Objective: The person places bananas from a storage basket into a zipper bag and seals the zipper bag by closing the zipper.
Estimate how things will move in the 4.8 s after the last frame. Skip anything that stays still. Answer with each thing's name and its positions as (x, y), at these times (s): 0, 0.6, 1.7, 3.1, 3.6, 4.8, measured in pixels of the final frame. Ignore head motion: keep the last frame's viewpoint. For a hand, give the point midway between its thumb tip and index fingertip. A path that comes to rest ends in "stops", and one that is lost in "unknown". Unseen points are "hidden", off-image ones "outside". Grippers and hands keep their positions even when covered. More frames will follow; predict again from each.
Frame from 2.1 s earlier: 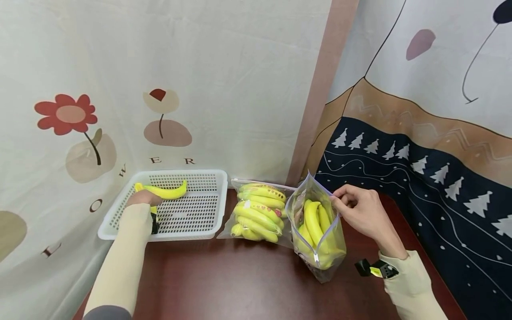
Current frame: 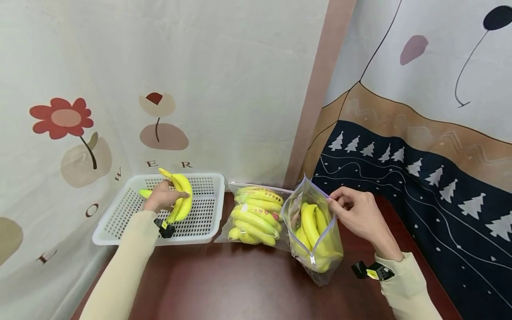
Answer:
pair of joined yellow bananas: (182, 196) (202, 195) (257, 190) (304, 204) (305, 222) (305, 226)
left hand: (175, 192) (196, 188) (250, 179) (297, 194) (289, 198) (240, 183)

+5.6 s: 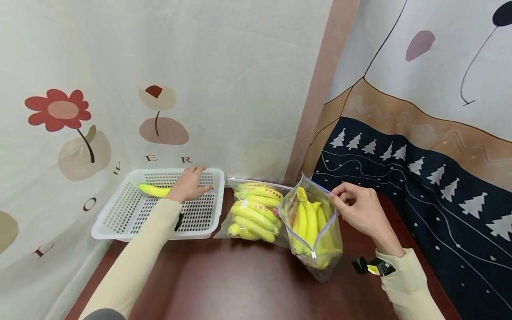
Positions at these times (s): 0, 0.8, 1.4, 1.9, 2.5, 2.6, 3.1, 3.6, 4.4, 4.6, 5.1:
single yellow banana: (160, 192) (163, 190) (168, 193) (175, 188) (183, 183) (184, 184) (207, 185) (236, 190) (294, 197) (303, 199) (315, 213)
left hand: (201, 176) (163, 193) (163, 198) (167, 195) (179, 185) (183, 184) (202, 181) (232, 186) (287, 186) (297, 185) (309, 204)

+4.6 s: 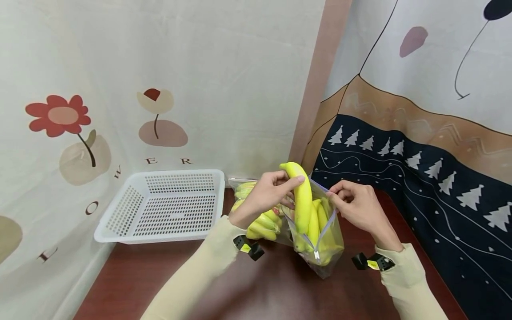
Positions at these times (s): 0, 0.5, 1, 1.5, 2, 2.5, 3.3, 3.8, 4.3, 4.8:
single yellow banana: (302, 196) (314, 210) (313, 224) hidden hidden hidden hidden hidden hidden hidden
clear bag with purple zipper: (315, 228) (316, 228) (315, 228) (314, 227) (317, 237) (311, 249) (293, 252) (290, 250) (292, 247) (290, 254)
left hand: (296, 183) (309, 201) (312, 210) (307, 249) (298, 245) (274, 239) (244, 228) (239, 222) (236, 226) (236, 226)
right hand: (323, 196) (324, 196) (324, 195) (325, 194) (338, 190) (340, 200) (328, 221) (328, 216) (330, 212) (296, 217)

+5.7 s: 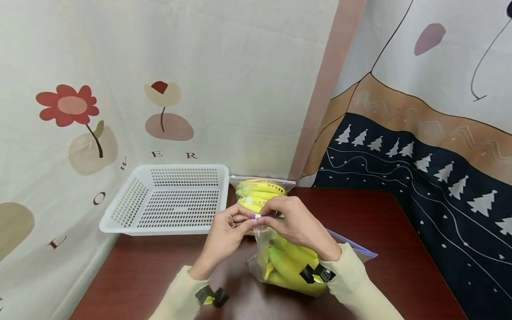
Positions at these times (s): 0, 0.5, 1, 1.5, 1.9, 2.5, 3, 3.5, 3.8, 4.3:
left hand: (250, 220) (242, 213) (261, 212) (259, 215) (255, 216) (259, 218) (252, 219) (239, 218) (240, 216) (256, 219)
right hand: (253, 221) (267, 212) (265, 214) (263, 216) (264, 218) (264, 220) (263, 223) (273, 220) stops

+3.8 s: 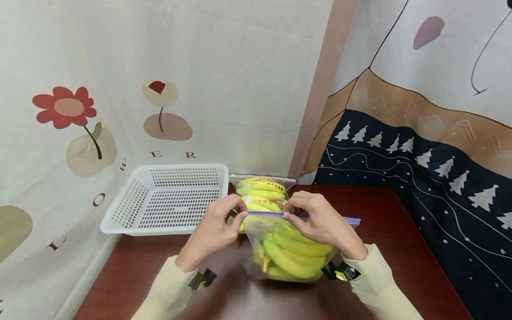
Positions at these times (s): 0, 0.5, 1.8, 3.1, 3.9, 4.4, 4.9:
clear bag with purple zipper: (293, 248) (292, 248) (288, 247) (289, 248) (287, 240) (289, 242) (301, 237)
left hand: (240, 216) (256, 218) (247, 218) (243, 218) (242, 209) (239, 214) (266, 252)
right hand: (277, 219) (273, 220) (298, 218) (324, 217) (307, 238) (303, 244) (315, 241)

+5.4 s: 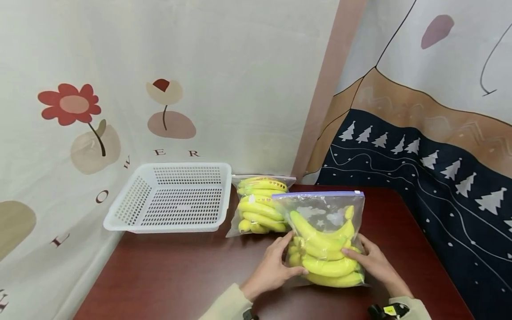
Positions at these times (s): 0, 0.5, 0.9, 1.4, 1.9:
clear bag with purple zipper: (323, 239) (338, 233) (340, 223) (339, 212) hidden
left hand: (294, 250) (311, 233) (318, 228) (316, 217) unknown
right hand: (338, 240) (354, 233) (356, 224) (351, 210) unknown

